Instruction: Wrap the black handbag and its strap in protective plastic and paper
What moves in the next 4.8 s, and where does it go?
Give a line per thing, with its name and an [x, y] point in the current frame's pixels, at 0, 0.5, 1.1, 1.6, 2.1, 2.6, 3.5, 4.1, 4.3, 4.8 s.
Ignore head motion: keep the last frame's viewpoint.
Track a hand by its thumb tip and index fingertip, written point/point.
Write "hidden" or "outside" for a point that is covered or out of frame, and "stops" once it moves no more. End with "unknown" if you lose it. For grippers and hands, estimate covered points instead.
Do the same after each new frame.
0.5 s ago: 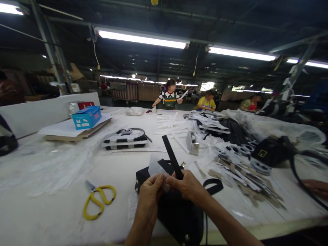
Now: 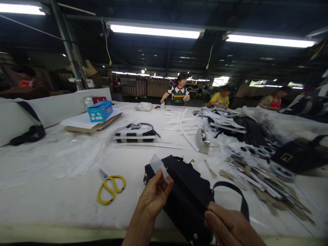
black handbag with strap: [184, 197] [185, 198] [185, 202] [168, 191] [159, 184] [179, 201] [175, 169] [175, 178] [176, 176] [190, 167]
translucent plastic sleeve: [160, 169] [161, 169] [161, 167] [169, 170] [164, 171] [156, 162] [171, 120] [210, 163] [207, 154] [212, 147]
left hand: [162, 171]/[163, 169] [163, 172]/[166, 171] [171, 171]/[171, 173] [210, 191]/[213, 208] [176, 178]/[182, 202] unknown
right hand: [205, 213]/[213, 235] [206, 217]/[210, 230] [201, 198]/[201, 203] [184, 173]/[184, 158] [180, 182]/[181, 185] [179, 174]/[181, 167] [168, 124]/[167, 123] [204, 149]/[201, 152] [200, 143]/[198, 144] [195, 135]/[195, 140]

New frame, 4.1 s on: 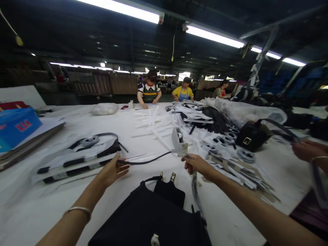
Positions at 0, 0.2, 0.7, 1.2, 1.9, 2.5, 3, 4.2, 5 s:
black handbag with strap: [154, 220] [155, 219] [173, 208] outside outside outside hidden outside outside
translucent plastic sleeve: [194, 176] [190, 166] [195, 161] [215, 144] [188, 165] [200, 157] [188, 168] hidden [237, 229]
left hand: [120, 154]/[127, 160] [145, 176]/[140, 179] unknown
right hand: [184, 158]/[182, 162] [178, 153]/[177, 155] [172, 149]/[173, 155] [180, 130]/[178, 141] [196, 172]/[197, 179] [212, 158]/[214, 169] unknown

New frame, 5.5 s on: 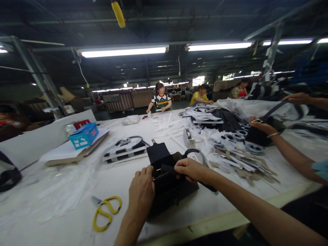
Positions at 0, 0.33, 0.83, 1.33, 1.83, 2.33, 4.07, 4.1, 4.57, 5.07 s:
black handbag with strap: [171, 186] [167, 190] [164, 195] [160, 200] [163, 198] [166, 194] [167, 195] [168, 195] [173, 192] [173, 192]
translucent plastic sleeve: [197, 153] [197, 153] [192, 153] [191, 157] [190, 160] [196, 162] hidden hidden [182, 155] [188, 154]
left hand: [147, 179]/[153, 172] [152, 175]/[151, 166] [152, 175]/[152, 167] [147, 176]/[147, 167] [150, 174]/[150, 161] [167, 177]/[165, 161] [131, 177]/[136, 170] [131, 178]/[136, 170] [143, 214]/[152, 209] [169, 211]/[176, 204]
right hand: [175, 168]/[177, 173] [176, 168]/[178, 172] [171, 166]/[176, 173] [162, 172]/[166, 179] [152, 169]/[159, 178] [156, 159]/[155, 157] unknown

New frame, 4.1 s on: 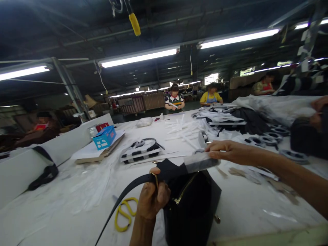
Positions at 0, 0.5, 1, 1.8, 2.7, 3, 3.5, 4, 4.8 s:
black handbag with strap: [191, 205] [197, 202] [196, 202] [201, 211] [200, 213] [202, 212] [199, 211] [199, 211] [193, 204]
translucent plastic sleeve: hidden [202, 161] [210, 160] [189, 153] [196, 153] [198, 154] [192, 163] [192, 162] [187, 159]
left hand: [151, 182]/[155, 174] [168, 224]/[176, 220] [195, 224]/[201, 217] [199, 189]/[198, 173] [201, 182]/[198, 168] [201, 183]/[194, 163] [190, 196]/[180, 173] [189, 193]/[177, 172] [191, 201]/[193, 181]

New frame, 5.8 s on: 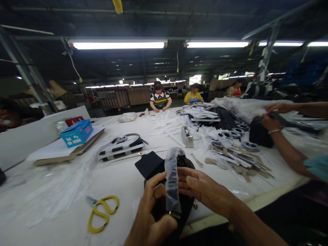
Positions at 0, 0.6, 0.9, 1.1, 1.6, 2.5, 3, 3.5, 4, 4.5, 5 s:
black handbag with strap: [172, 198] [172, 208] [173, 207] [173, 207] [167, 209] [166, 206] [174, 201] [168, 207] [170, 207] [169, 207] [172, 211]
translucent plastic sleeve: [172, 176] [179, 163] [190, 162] [189, 161] [183, 154] [187, 154] [192, 152] [173, 153] [175, 160] [174, 154] [174, 158]
left hand: [174, 209]/[164, 175] [165, 196]/[161, 179] [163, 196]/[161, 187] [161, 195]/[159, 188] [161, 184]/[164, 180] [176, 188]/[177, 176] [180, 186]/[182, 175] [172, 184]/[170, 171] [182, 197]/[179, 183] [173, 193]/[169, 185] [164, 198]/[162, 199]
right hand: [183, 185]/[171, 175] [180, 156]/[173, 156] [194, 153]/[188, 149] [194, 151]/[187, 146] [177, 174]/[174, 172] outside/[180, 244] outside [192, 228]/[195, 230] [201, 173]/[203, 179] [184, 195]/[177, 183] [171, 153]/[167, 163]

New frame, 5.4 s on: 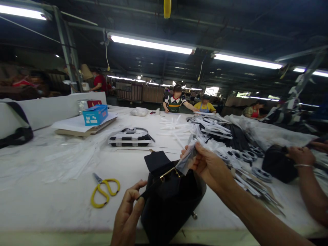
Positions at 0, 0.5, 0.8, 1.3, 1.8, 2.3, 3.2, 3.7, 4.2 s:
black handbag with strap: [172, 205] [173, 207] [174, 206] [172, 211] [168, 211] [170, 214] [167, 213] [171, 208] [175, 204]
translucent plastic sleeve: [188, 157] [196, 154] [195, 159] [174, 170] [170, 165] [173, 164] [176, 163] [183, 157] [190, 154]
left hand: [139, 194]/[136, 202] [120, 214]/[115, 222] unknown
right hand: [195, 141]/[191, 147] [203, 141]/[201, 145] [203, 144]/[200, 149] [175, 203]/[163, 180] [162, 173]/[161, 182] [159, 180]/[162, 191] [164, 167]/[162, 173] [182, 153]/[175, 157] [187, 151]/[182, 155]

